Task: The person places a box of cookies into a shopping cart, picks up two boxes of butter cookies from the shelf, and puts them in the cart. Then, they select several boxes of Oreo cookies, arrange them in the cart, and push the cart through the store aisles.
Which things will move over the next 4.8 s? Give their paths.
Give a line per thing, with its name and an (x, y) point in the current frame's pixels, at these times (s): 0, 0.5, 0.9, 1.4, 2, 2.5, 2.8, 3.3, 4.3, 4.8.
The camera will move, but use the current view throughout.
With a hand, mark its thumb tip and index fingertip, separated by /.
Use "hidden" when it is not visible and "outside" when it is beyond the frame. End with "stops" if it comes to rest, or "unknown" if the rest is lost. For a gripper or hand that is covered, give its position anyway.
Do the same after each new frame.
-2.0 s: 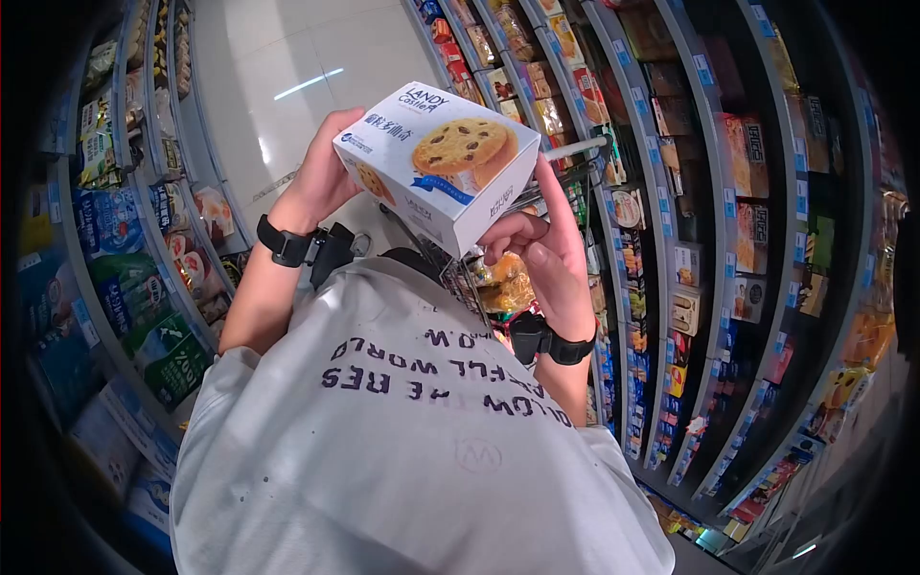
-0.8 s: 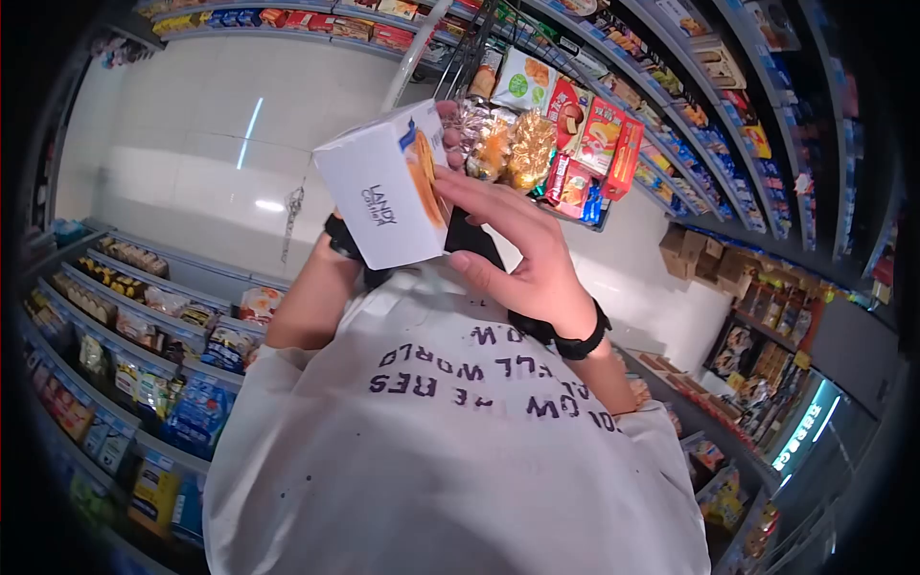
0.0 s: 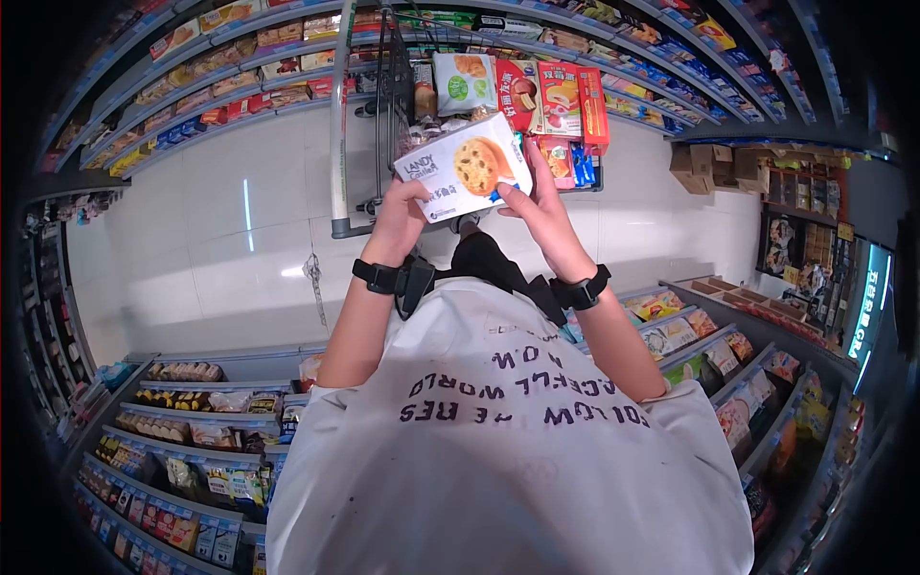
white Landy Castle cookie box: (463, 168) (517, 159) (551, 96) (517, 68) (513, 68) (530, 36) hidden hidden hidden hidden
cream butter cookie box with windows: hidden hidden hidden outside outside outside outside outside (635, 62) (581, 62)
cream butter cookie box with windows: hidden hidden hidden hidden outside outside outside outside (600, 23) (510, 40)
left hand: (427, 190)/(434, 160) (473, 154)/(467, 146) (536, 109)/(516, 96) (519, 82)/(489, 70) (533, 95)/(491, 76) (545, 42)/(528, 28) (626, 13)/(613, 2) (639, 22)/(636, 17) (624, 41)/(599, 20) (524, 43)/(506, 41)
right hand: (505, 185)/(529, 145) (559, 165)/(560, 147) (578, 123)/(579, 108) (540, 87)/(527, 83) (532, 101)/(524, 102) (614, 94)/(603, 86) (684, 8)/outside outside (678, 57)/(655, 30) (630, 78)/(630, 47)

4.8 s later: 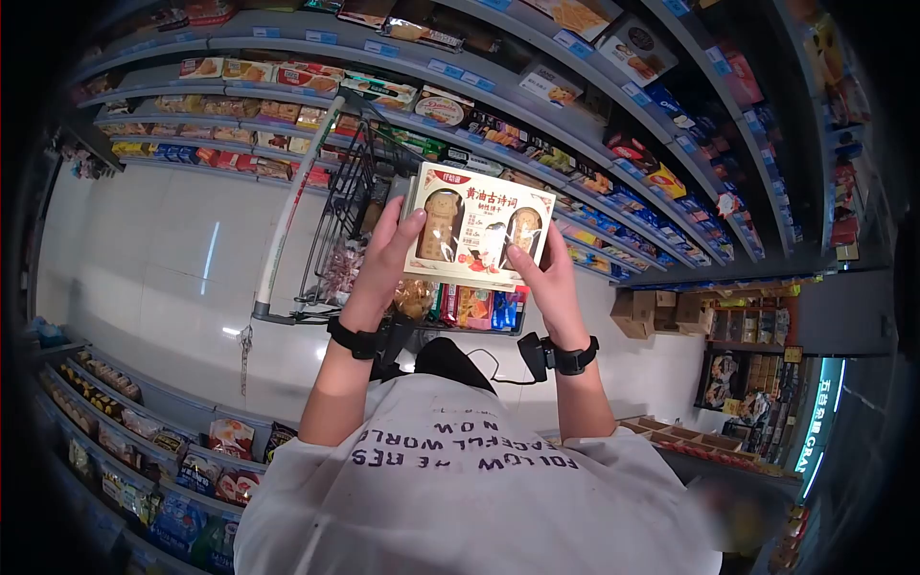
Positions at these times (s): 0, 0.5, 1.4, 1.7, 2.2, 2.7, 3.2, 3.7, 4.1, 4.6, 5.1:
cream butter cookie box with windows: (480, 226) (568, 287) (649, 317) (653, 316) (647, 321) (628, 341) (626, 337) (625, 331) (606, 316) (548, 290) (530, 292)
cream butter cookie box with windows: (415, 201) (514, 278) (645, 315) (636, 307) (621, 294) (644, 283) (614, 275) (561, 307) (532, 306) (439, 282) (448, 275)
left hand: (416, 210)/(419, 198) (540, 269)/(535, 252) (674, 322)/(656, 296) (666, 312)/(647, 288) (651, 304)/(635, 278) (666, 298)/(652, 274) (642, 305)/(627, 272) (585, 319)/(571, 288) (541, 311)/(533, 278) (378, 262)/(405, 241) (399, 228)/(430, 224)
right hand: (510, 248)/(528, 214) (620, 309)/(622, 280) (680, 336)/(677, 317) (683, 334)/(681, 318) (680, 341)/(672, 320) (665, 357)/(654, 332) (665, 350)/(653, 329) (662, 355)/(654, 325) (648, 342)/(636, 307) (593, 331)/(579, 278) (562, 334)/(557, 286)

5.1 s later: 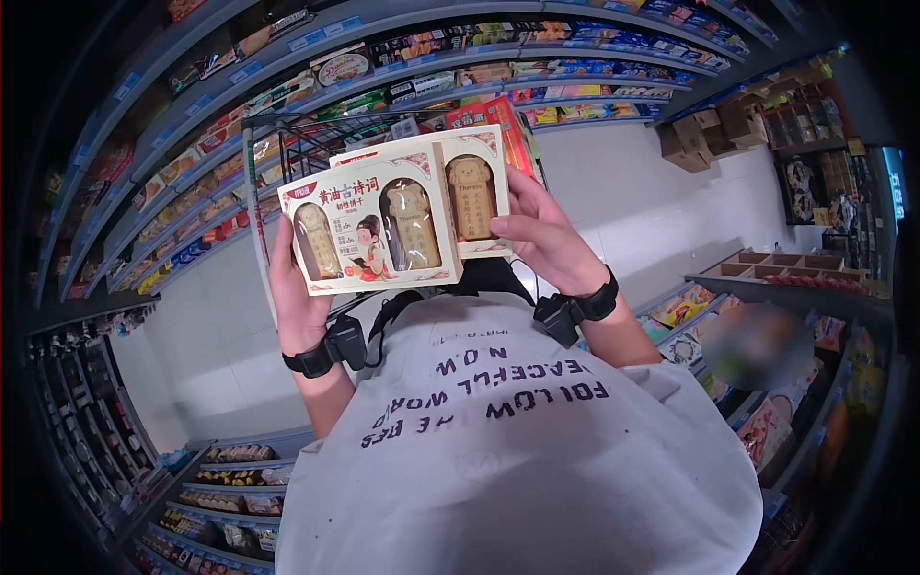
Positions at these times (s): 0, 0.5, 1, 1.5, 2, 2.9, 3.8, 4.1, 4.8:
cream butter cookie box with windows: (457, 190) (444, 189) (409, 186) (415, 175) (434, 180) (442, 191) (526, 175) (504, 170) (482, 159)
cream butter cookie box with windows: (371, 223) (369, 218) (313, 244) (274, 231) (265, 257) (272, 266) (210, 304) (207, 313) (209, 300)
left hand: (280, 221)/(311, 195) (297, 206)/(325, 194) (234, 246)/(251, 222) (211, 258)/(227, 235) (198, 284)/(210, 256) (205, 289)/(218, 264) (233, 264)/(246, 225) (232, 257)/(240, 228) (243, 242)/(249, 211)
right hand: (495, 223)/(477, 167) (474, 205)/(458, 177) (476, 197)/(456, 158) (484, 186)/(467, 147) (498, 188)/(477, 148) (491, 159)/(478, 142) (475, 163)/(423, 156) (459, 170)/(399, 194) (448, 164)/(393, 202)

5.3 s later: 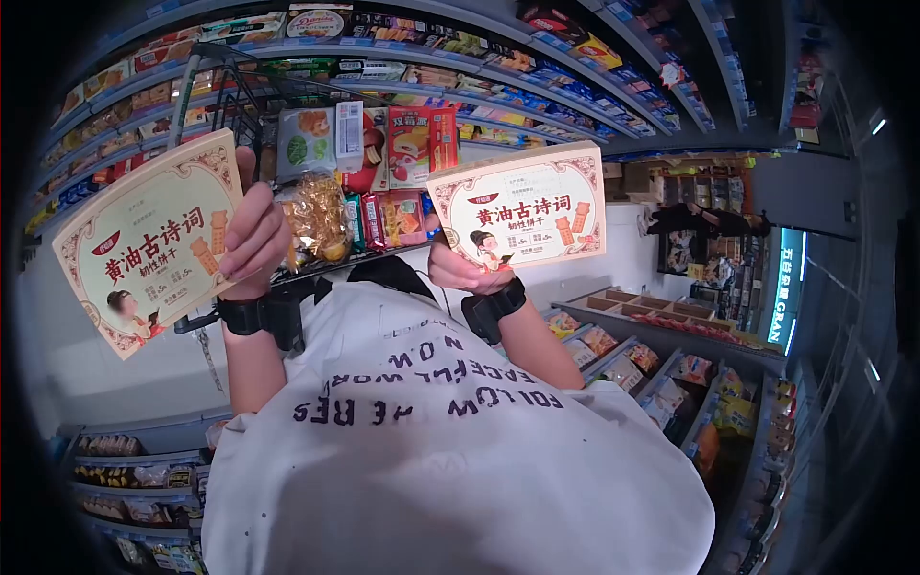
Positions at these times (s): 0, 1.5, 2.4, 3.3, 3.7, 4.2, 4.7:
cream butter cookie box with windows: (519, 211) (449, 241) (387, 120) (398, 126) (468, 167) stops
cream butter cookie box with windows: (151, 244) (392, 275) (297, 159) (464, 164) stops
wire shopping cart: (323, 165) (323, 165) (323, 165) (330, 166) (333, 167) (340, 186) (394, 198)
left hand: (213, 183)/(247, 145) (384, 195)/(399, 201) (400, 134)/(364, 124) (194, 198)/(161, 176) (180, 204)/(161, 202) (198, 221)/(174, 217) (277, 250)/(247, 237)
right hand: (485, 214)/(427, 230) (479, 227)/(470, 212) (392, 134)/(390, 130) (392, 149)/(399, 140) (387, 269)/(387, 238) (404, 270)/(405, 251) (454, 283)/(456, 259)

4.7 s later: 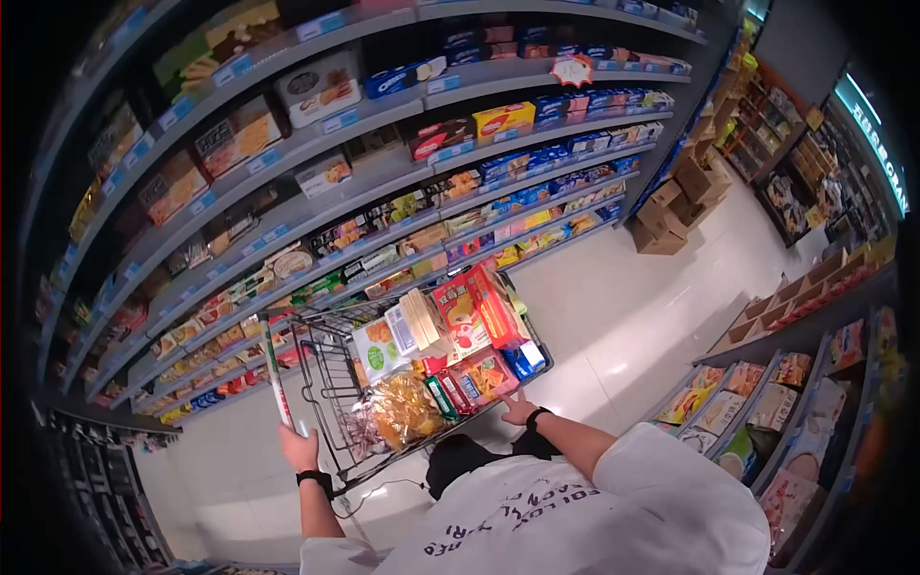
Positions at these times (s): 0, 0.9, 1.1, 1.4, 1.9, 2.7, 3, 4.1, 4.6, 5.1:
wire shopping cart: (410, 367) (493, 329) (505, 320) (508, 308) (523, 297) (535, 288) stops
blue and pink Oreo box: hidden (561, 107) (561, 107) (561, 107) (561, 107) (561, 107) (561, 107) (584, 114) (584, 172) (615, 196)
left hand: (312, 431)/(288, 426) (394, 379)/(369, 364) (408, 358)/(389, 341) (416, 361)/(396, 343) (497, 329)/(461, 326) (578, 154)/(562, 148) (571, 117)/(550, 108) (586, 126)/(566, 135) (593, 158)/(593, 162) (621, 177)/(619, 179)
right hand: (499, 418)/(501, 393) (583, 334)/(583, 346) (589, 326)/(589, 336) (598, 321)/(594, 320) (626, 288)/(626, 296) (641, 180)/(632, 183) (623, 130)/(614, 127) (609, 113)/(603, 103) (639, 168)/(635, 169) (682, 212)/(681, 217)

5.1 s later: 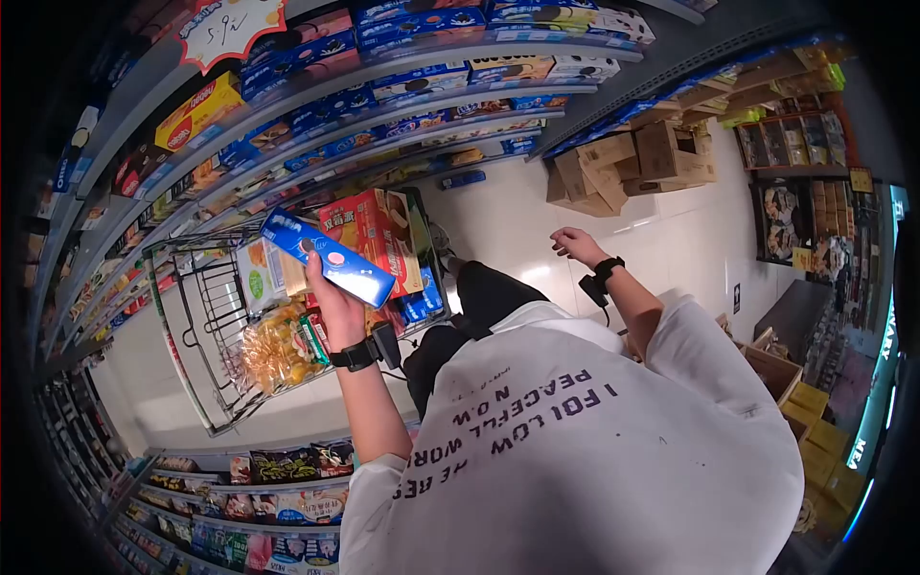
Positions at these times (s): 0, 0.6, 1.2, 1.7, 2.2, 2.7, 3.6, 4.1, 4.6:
blue and pink Oreo box: (328, 259) (447, 278) (485, 305) (494, 269) (492, 273) (484, 308) (357, 109) (377, 103) (360, 132)
blue Oreo box: (461, 180) (461, 180) (461, 180) (461, 180) (471, 191) (566, 194) (489, 47) (418, 5) hidden
left hand: (310, 251)/(334, 232) (464, 271)/(441, 263) (500, 319)/(476, 308) (498, 274)/(477, 268) (494, 283)/(472, 271) (497, 308)/(490, 307) (401, 106)/(414, 92) (389, 80)/(376, 78) (368, 107)/(362, 112)
right hand: (557, 238)/(554, 242) (629, 247)/(626, 250) (529, 190)/(529, 194) (471, 194)/(465, 192) (482, 200)/(481, 195) (587, 208)/(572, 206) (510, 82)/(488, 83) (457, 40)/(420, 14) (438, 16)/(411, 2)

